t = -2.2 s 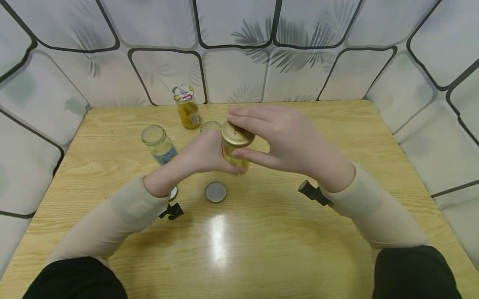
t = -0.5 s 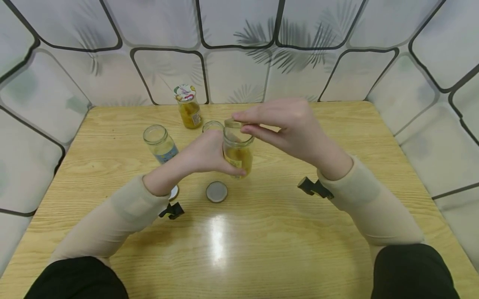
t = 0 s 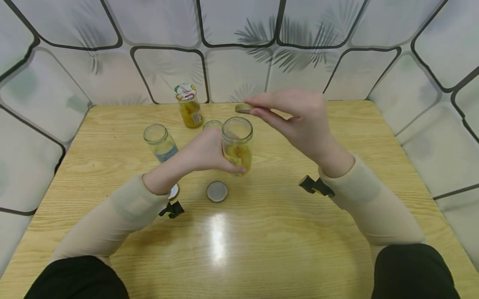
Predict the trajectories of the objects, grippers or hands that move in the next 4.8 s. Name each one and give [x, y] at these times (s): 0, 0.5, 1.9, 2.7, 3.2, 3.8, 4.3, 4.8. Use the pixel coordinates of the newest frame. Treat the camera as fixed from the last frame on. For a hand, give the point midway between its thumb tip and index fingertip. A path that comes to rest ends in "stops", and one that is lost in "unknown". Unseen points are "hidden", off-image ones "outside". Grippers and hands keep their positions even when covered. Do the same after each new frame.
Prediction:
gold metal jar lid with white underside: [249, 109] [264, 113] [275, 152] [273, 177] [271, 189] stops
right hand: [250, 109] [261, 103] [270, 146] [267, 172] [264, 182] [263, 183] [267, 183] [269, 183]

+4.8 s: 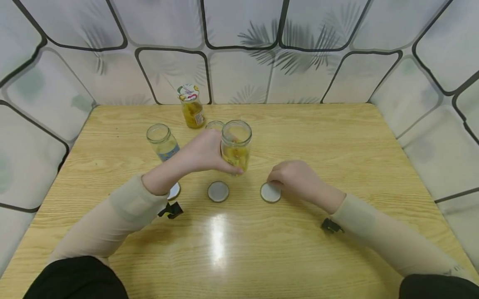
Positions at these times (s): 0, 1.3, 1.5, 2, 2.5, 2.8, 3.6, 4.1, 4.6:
glass jar with yellow label: [237, 147] [240, 148] [241, 148] [244, 148] [248, 147] [251, 147] [260, 145] [264, 147] [264, 145]
left hand: [240, 164] [243, 166] [244, 166] [247, 165] [252, 165] [253, 165] [264, 163] [267, 163] [272, 158]

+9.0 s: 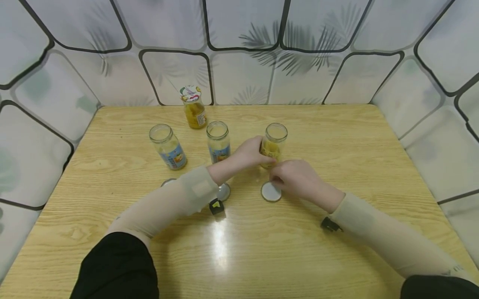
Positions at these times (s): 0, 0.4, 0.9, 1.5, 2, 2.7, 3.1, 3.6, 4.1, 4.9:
left hand: [272, 153] [271, 154] [273, 149] [276, 133] [272, 116] [229, 68] [198, 60] [183, 75] [186, 91] [195, 106]

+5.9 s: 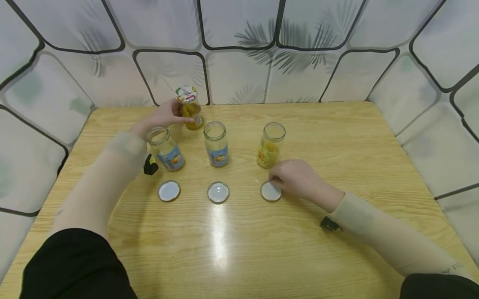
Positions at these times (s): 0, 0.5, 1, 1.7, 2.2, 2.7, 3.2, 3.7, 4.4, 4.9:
jar of yellow fruit with colourful printed lid: [190, 108] [190, 109] [186, 112] [186, 112] [183, 112] [175, 106] [162, 89] [152, 69] [162, 63] [188, 89]
left hand: [192, 112] [191, 112] [187, 115] [191, 116] [187, 116] [179, 112] [168, 95] [161, 79] [167, 77] [193, 101]

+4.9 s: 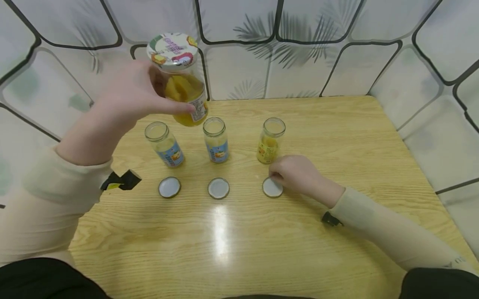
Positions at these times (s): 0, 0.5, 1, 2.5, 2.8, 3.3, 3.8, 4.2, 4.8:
jar of yellow fruit with colourful printed lid: [182, 82] [204, 104] [219, 122] [236, 146] [238, 150] [240, 153] [245, 155] [250, 159] [251, 157]
left hand: [191, 97] [210, 116] [222, 133] [237, 155] [240, 158] [242, 162] [248, 164] [254, 169] [256, 169]
right hand: [272, 178] [272, 179] [271, 179] [275, 165] [277, 160] [274, 150] [262, 142] [247, 146] [243, 147]

